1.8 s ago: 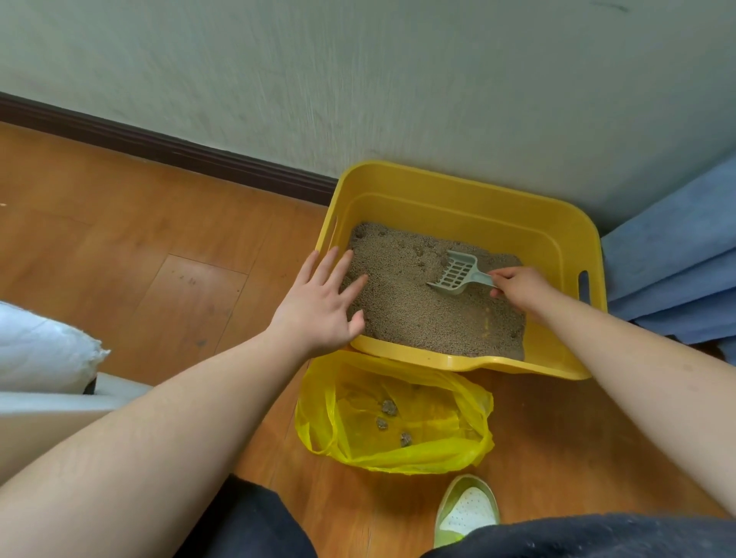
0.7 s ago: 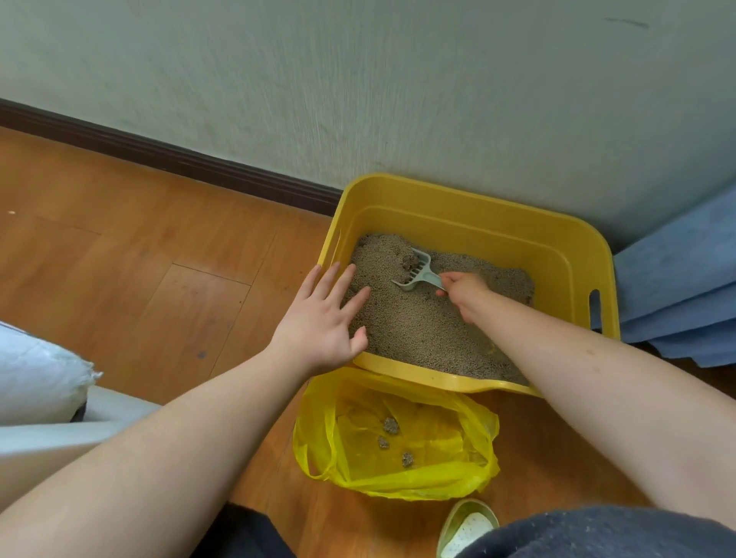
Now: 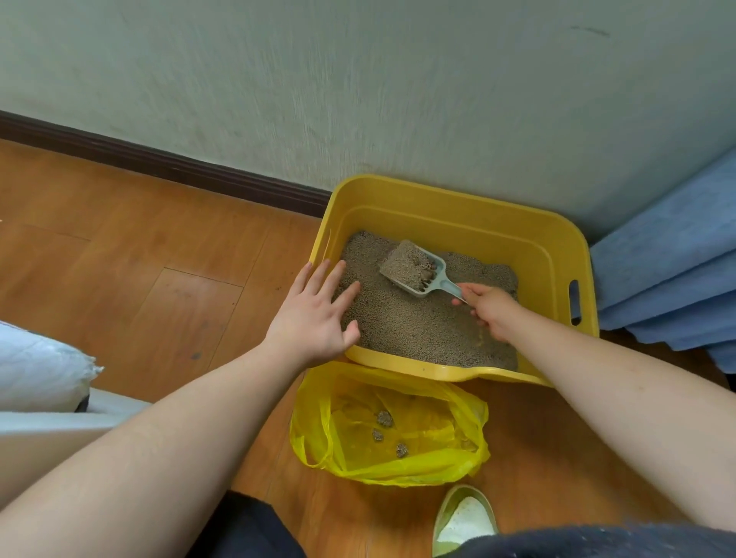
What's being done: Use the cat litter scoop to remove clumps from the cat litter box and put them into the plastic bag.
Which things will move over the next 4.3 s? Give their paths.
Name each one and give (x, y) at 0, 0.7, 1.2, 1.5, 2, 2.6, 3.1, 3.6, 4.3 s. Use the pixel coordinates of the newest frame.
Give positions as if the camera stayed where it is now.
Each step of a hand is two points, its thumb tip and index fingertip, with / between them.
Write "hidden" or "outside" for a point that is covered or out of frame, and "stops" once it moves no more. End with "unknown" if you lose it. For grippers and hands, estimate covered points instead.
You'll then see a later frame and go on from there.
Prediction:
pale blue litter scoop: (423, 274) (464, 299) (468, 300) (451, 303) (435, 382) (417, 392) (443, 329) (390, 313) (382, 299)
left hand: (359, 318)/(359, 278) (359, 322)/(358, 279) (359, 320)/(355, 279) (357, 318)/(356, 277) (347, 312)/(353, 275) (348, 312)/(352, 274) (343, 311)/(334, 258) stops
right hand: (462, 291)/(455, 286) (517, 316)/(503, 309) (519, 319)/(505, 312) (505, 322)/(488, 315) (493, 386)/(475, 381) (486, 403)/(466, 388) (487, 329)/(474, 330) (421, 307)/(412, 323) (409, 296)/(400, 294)

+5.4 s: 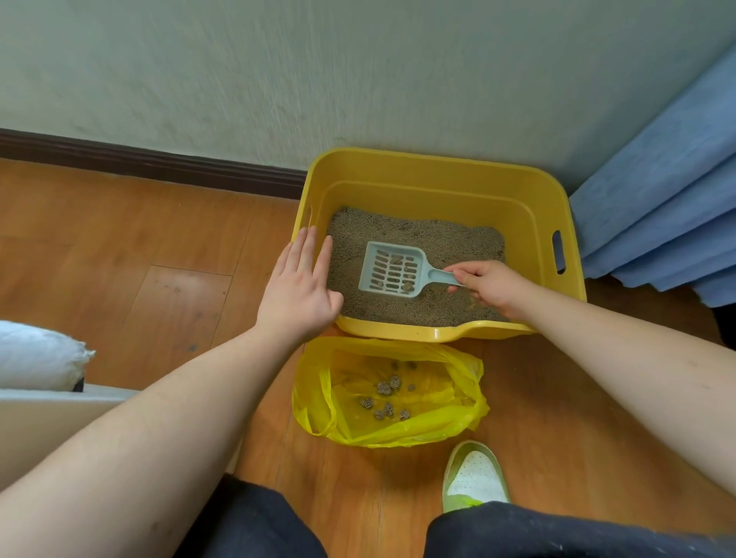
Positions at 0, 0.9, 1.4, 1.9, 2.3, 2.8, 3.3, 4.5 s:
pale blue litter scoop: (408, 272) (426, 349) (426, 365) (441, 283) (401, 287) (363, 286) (387, 275) (432, 335)
right hand: (454, 273)/(440, 272) (484, 342)/(462, 337) (495, 359)/(466, 352) (501, 290)/(482, 282) (436, 274)/(427, 283) (391, 276)/(386, 282) (430, 271)/(419, 271) (493, 322)/(476, 322)

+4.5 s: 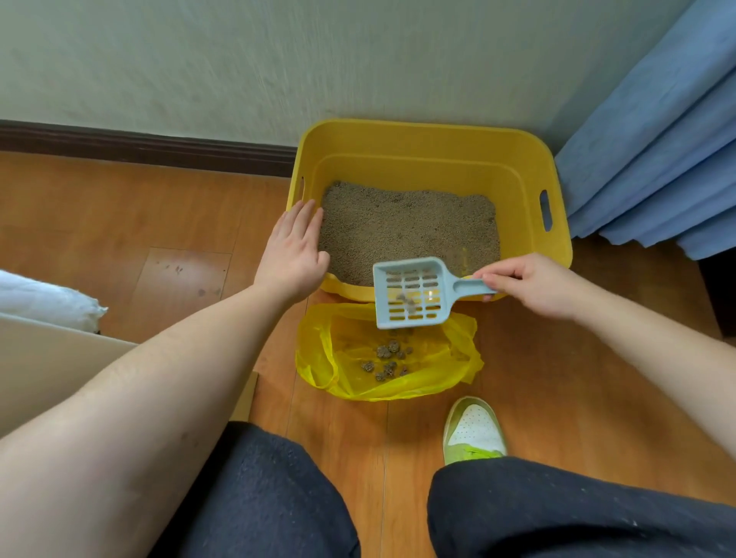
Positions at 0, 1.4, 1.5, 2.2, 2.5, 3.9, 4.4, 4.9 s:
pale blue litter scoop: (425, 291) (460, 260) (457, 258) (400, 224) (386, 211) (359, 203) (358, 199) (377, 201)
left hand: (322, 246)/(318, 206) (327, 250)/(322, 211) (326, 249)/(323, 210) (326, 252)/(322, 211) (327, 254)/(324, 217) (326, 257)/(323, 219) (325, 257)/(322, 219) (326, 252)/(323, 211)
right hand: (482, 275)/(466, 276) (494, 242)/(491, 246) (488, 243)/(486, 246) (428, 221)/(423, 225) (412, 205)/(406, 209) (395, 206)/(388, 205) (396, 203)/(387, 202) (418, 206)/(407, 203)

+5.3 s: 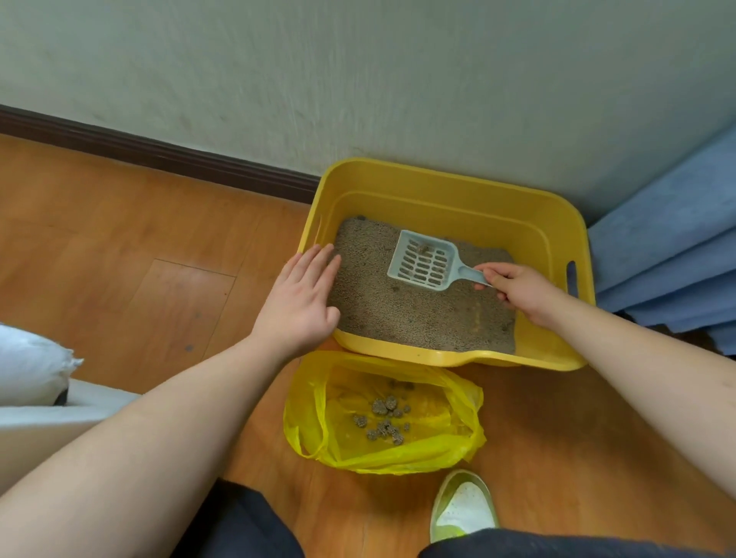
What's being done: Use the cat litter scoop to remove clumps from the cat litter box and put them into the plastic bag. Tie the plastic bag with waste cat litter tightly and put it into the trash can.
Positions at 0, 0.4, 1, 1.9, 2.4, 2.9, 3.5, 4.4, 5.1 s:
pale blue litter scoop: (436, 263) (438, 269) (420, 374) (446, 306) (410, 291) (391, 282) (402, 285) stops
yellow plastic bag: (384, 414) (384, 414) (384, 414) (384, 414) (384, 414) (384, 414) (384, 414) (384, 409) (438, 490)
left hand: (333, 304)/(336, 256) (336, 302)/(336, 253) (335, 299)/(334, 253) (337, 297)/(335, 254) (337, 295)/(334, 249) (338, 298)/(338, 253) (359, 331)/(362, 299) (290, 391)/(332, 379) (331, 460)/(295, 494)
right hand: (485, 271)/(470, 269) (492, 282)/(476, 276) (488, 372)/(467, 367) (501, 321)/(485, 316) (440, 281)/(432, 289) (416, 279)/(412, 282) (430, 341)/(423, 360) (461, 408)/(466, 434) (532, 506)/outside

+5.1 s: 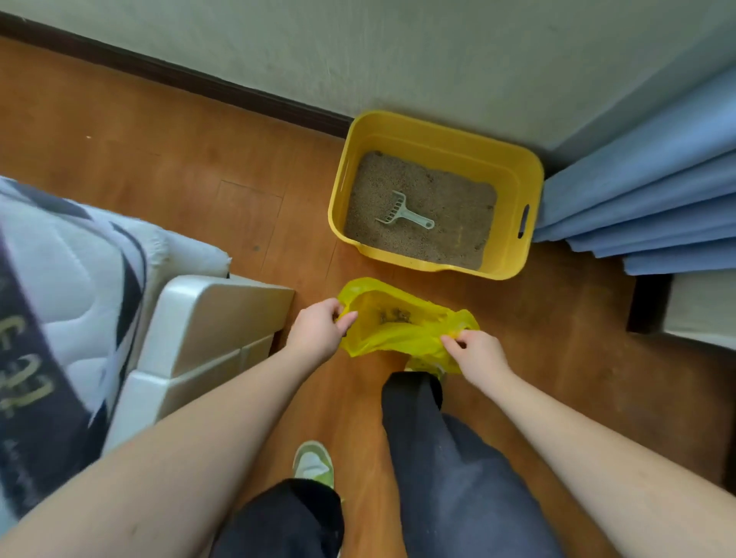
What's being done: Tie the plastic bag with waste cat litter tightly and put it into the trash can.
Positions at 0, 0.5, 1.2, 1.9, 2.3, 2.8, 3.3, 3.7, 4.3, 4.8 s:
yellow plastic bag: (403, 326) (420, 513) hidden hidden hidden hidden hidden hidden hidden hidden
left hand: (356, 310)/(340, 322) outside unknown
right hand: (444, 335)/(461, 360) (494, 479)/(534, 545) unknown

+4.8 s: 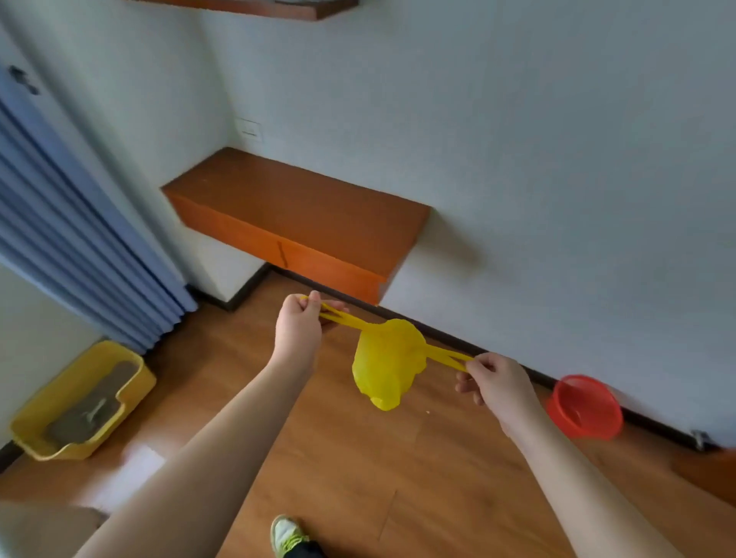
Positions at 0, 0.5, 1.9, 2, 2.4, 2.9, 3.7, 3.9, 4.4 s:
yellow plastic bag: (389, 361) (595, 367) outside outside (691, 338) (620, 384) (603, 386) (617, 384) (617, 384)
left hand: (311, 292)/(318, 302) (514, 290)/(508, 280) (722, 352)/(735, 339) (708, 356)/(720, 342) (633, 379)/(640, 366) (583, 401)/(583, 397) (571, 404)/(569, 399) (584, 407)/(579, 395) (648, 366)/(634, 350)
right hand: (472, 366)/(462, 374) (664, 393)/(643, 386) outside (733, 367)/(735, 356) (642, 385)/(647, 376) (597, 415)/(599, 405) (585, 414)/(586, 406) (597, 409)/(599, 403) (662, 381)/(666, 374)

